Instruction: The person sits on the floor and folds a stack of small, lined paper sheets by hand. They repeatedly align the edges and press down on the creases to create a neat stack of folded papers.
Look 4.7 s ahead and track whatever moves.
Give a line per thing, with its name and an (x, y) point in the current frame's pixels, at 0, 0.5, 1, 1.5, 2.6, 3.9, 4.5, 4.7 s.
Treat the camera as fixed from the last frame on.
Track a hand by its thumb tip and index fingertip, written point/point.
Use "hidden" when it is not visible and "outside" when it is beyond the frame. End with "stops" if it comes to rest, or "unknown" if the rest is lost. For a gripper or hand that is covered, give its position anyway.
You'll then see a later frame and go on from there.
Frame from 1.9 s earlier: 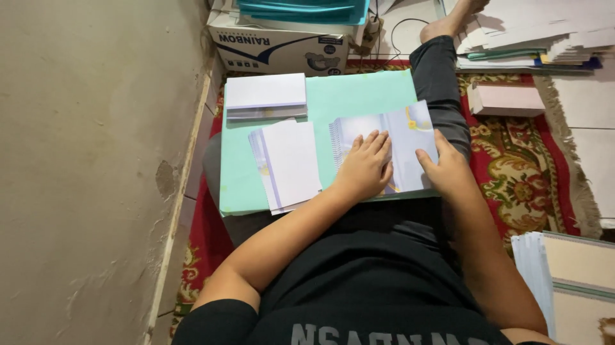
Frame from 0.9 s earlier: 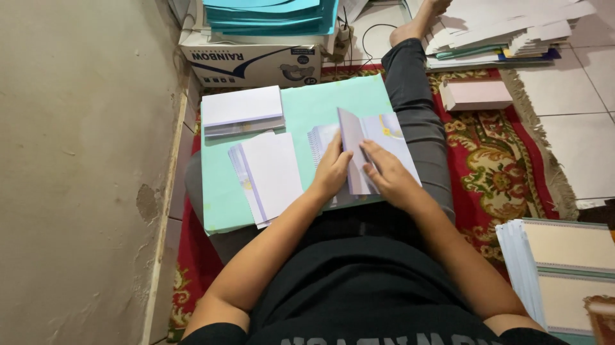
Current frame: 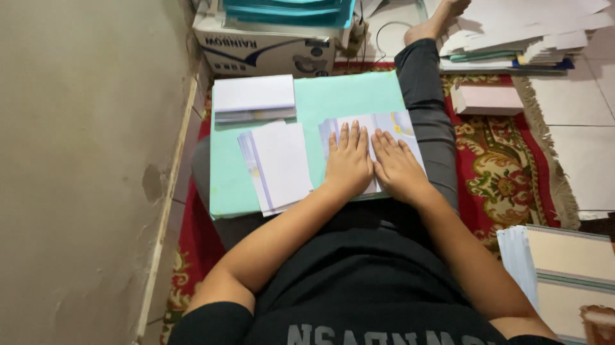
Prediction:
left hand: (367, 156)/(365, 130) (367, 153)/(361, 130) (365, 155)/(360, 130) (365, 156)/(361, 130) (367, 142)/(368, 117) (366, 132)/(364, 113) stops
right hand: (375, 165)/(373, 138) (370, 146)/(369, 121) (370, 140)/(369, 116) (373, 166)/(368, 140) (377, 154)/(375, 131) (373, 132)/(369, 110) (378, 152)/(370, 128) (375, 137)/(368, 115)

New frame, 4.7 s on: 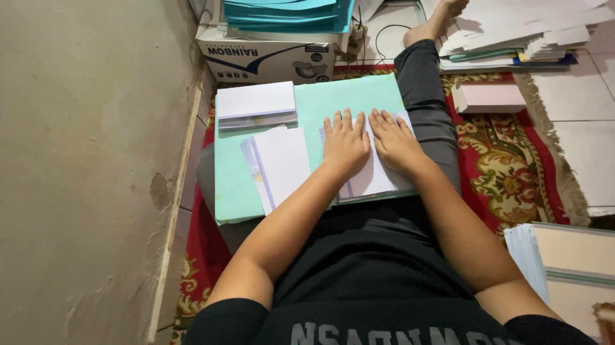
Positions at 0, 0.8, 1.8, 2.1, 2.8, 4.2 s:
lavender printed paper sheet: (364, 157) (365, 158) (355, 159) (359, 159) (358, 160) (289, 165)
left hand: (365, 133)/(361, 115) (365, 133)/(361, 114) (371, 139)/(372, 117) (369, 140)/(370, 117) (372, 218)/(382, 169) (413, 206)/(402, 205)
right hand: (375, 138)/(368, 117) (376, 141)/(369, 119) (375, 179)/(372, 150) (372, 148)/(371, 123) (394, 160)/(390, 154) (435, 245)/(420, 246)

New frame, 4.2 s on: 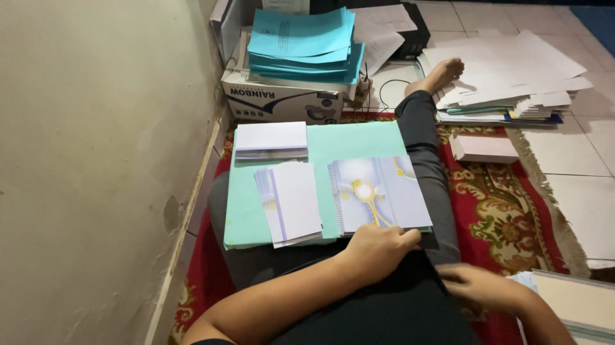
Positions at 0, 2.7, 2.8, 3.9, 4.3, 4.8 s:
right hand: (435, 287)/(421, 288) (416, 132)/(432, 115) (441, 229)/(452, 221) (411, 203)/(429, 199) (398, 207)/(426, 191) (383, 206)/(378, 187)

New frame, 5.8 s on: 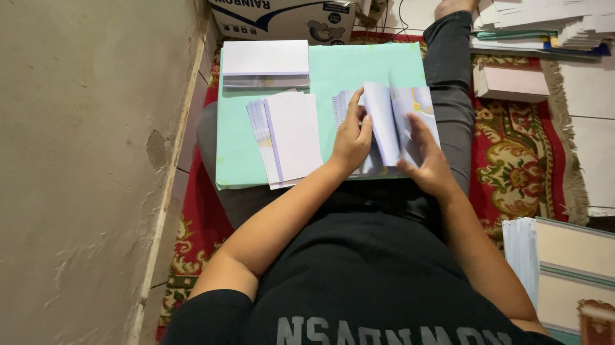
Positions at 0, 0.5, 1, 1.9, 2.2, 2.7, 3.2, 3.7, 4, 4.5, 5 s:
left hand: (367, 116)/(362, 89) (375, 135)/(381, 118) (381, 134)/(381, 106) (381, 136)/(379, 107) (383, 130)/(383, 104) (388, 119)/(385, 94) (383, 129)/(379, 100) stops
right hand: (398, 163)/(415, 115) (393, 153)/(389, 129) (396, 157)/(391, 128) (389, 132)/(383, 104) (390, 132)/(387, 104) (396, 153)/(392, 124) (393, 143)/(389, 114) (390, 121)/(381, 96) (393, 140)/(387, 114) (390, 116)/(386, 93) (400, 137)/(385, 110)

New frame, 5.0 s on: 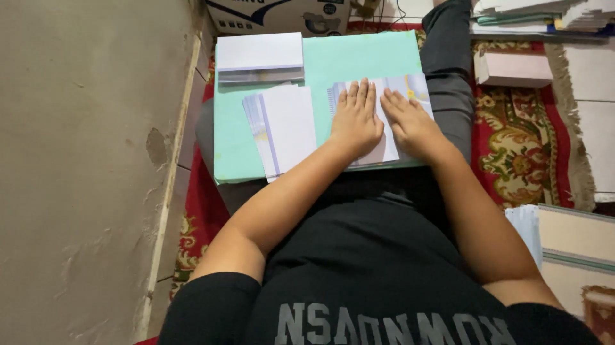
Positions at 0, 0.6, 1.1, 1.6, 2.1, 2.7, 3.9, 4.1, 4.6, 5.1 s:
lavender printed paper sheet: (370, 122) (371, 119) (373, 122) (352, 124) (277, 130) stops
lavender printed paper sheet: hidden hidden hidden (386, 120) (386, 120) (382, 121) (375, 117) (367, 122) stops
left hand: (376, 118)/(372, 86) (378, 116)/(377, 85) (391, 128)/(392, 100) (344, 171)/(364, 131) (302, 168)/(292, 137) (390, 128)/(385, 97) (376, 125)/(379, 105) (357, 106)/(351, 77) (375, 115)/(379, 88) (376, 104)/(378, 77)
right hand: (395, 123)/(380, 97) (400, 126)/(387, 98) (400, 113)/(394, 99) (395, 114)/(393, 98) (394, 115)/(392, 99) (410, 116)/(423, 101) (400, 129)/(380, 125) (394, 142)/(378, 125) (394, 125)/(382, 95) (387, 123)/(383, 93)

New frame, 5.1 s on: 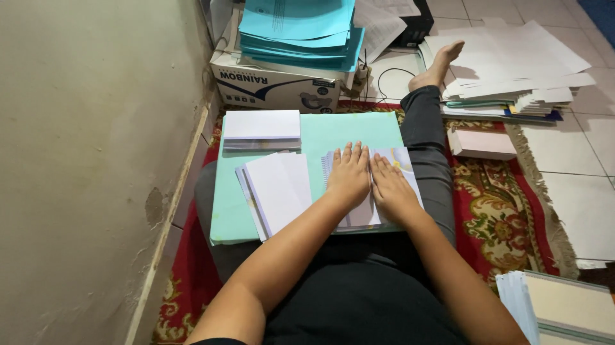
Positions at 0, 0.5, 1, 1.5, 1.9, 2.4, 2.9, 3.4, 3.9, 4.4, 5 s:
left hand: (366, 172)/(366, 149) (366, 172)/(363, 148) (366, 170)/(363, 147) (365, 169)/(363, 147) (374, 182)/(377, 159) (371, 185)/(368, 161) (365, 179)/(357, 153) (365, 178)/(359, 154) (372, 172)/(370, 151) stops
right hand: (376, 188)/(371, 162) (373, 183)/(371, 160) (377, 207)/(375, 181) (379, 197)/(377, 172) (381, 204)/(380, 178) (375, 186)/(373, 163) (383, 206)/(372, 179) (377, 181)/(370, 157) (383, 198)/(373, 172) (384, 210)/(371, 182) (379, 199)/(372, 174)

